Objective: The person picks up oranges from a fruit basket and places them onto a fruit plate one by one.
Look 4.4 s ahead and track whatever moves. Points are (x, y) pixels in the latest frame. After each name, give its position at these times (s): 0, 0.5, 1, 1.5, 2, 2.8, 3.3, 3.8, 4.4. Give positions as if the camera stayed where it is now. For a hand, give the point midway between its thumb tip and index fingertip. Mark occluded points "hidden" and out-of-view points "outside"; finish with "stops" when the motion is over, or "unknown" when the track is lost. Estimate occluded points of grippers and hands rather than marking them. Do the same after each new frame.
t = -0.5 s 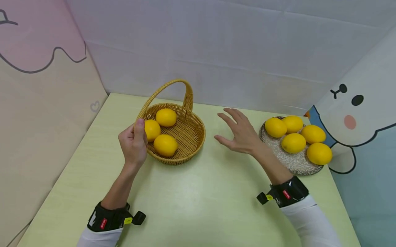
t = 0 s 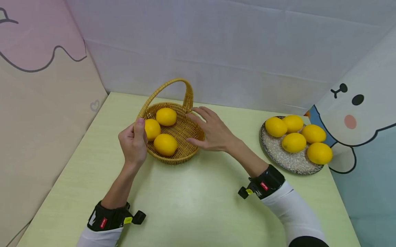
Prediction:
yellow-orange citrus fruit: (165, 144) (165, 144) (165, 144) (164, 144) (165, 142) (169, 123) (183, 119) (215, 113) (242, 120)
right hand: (186, 128) (165, 136) (158, 145) (158, 146) (160, 144) (163, 124) (177, 119) (211, 114) (238, 121)

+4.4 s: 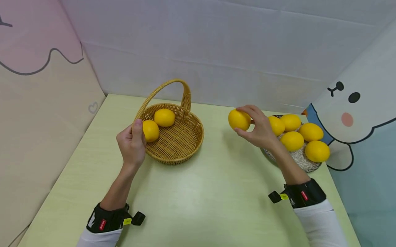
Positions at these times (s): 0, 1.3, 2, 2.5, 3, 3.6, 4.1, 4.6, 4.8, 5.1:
yellow-orange citrus fruit: (239, 120) (277, 133) (271, 136) stops
right hand: (236, 120) (272, 134) (266, 139) (264, 141) (263, 140) (263, 132) (253, 133) (225, 130) (212, 130) (199, 130)

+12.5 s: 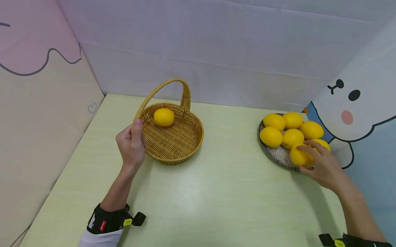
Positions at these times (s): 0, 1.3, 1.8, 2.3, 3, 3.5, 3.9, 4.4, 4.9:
right hand: (298, 159) (298, 162) (295, 160) (293, 150) (269, 142) (236, 135) (209, 131) (180, 123) (164, 121)

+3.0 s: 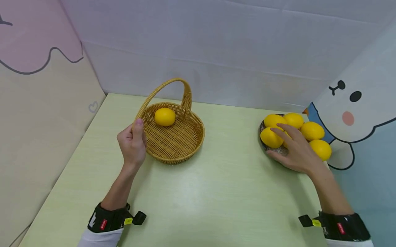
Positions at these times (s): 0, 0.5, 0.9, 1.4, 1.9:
right hand: (270, 142) (237, 135) (210, 130) (181, 123) (165, 120)

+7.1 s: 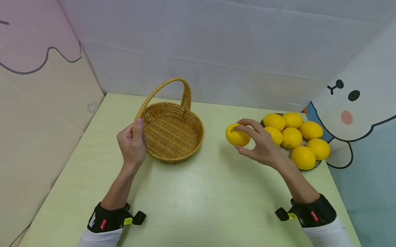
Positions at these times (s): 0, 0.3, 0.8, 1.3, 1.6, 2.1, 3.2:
yellow-orange citrus fruit: (238, 135) (253, 142) (274, 149) (281, 151) stops
right hand: (235, 139) (250, 145) (269, 153) (276, 155) stops

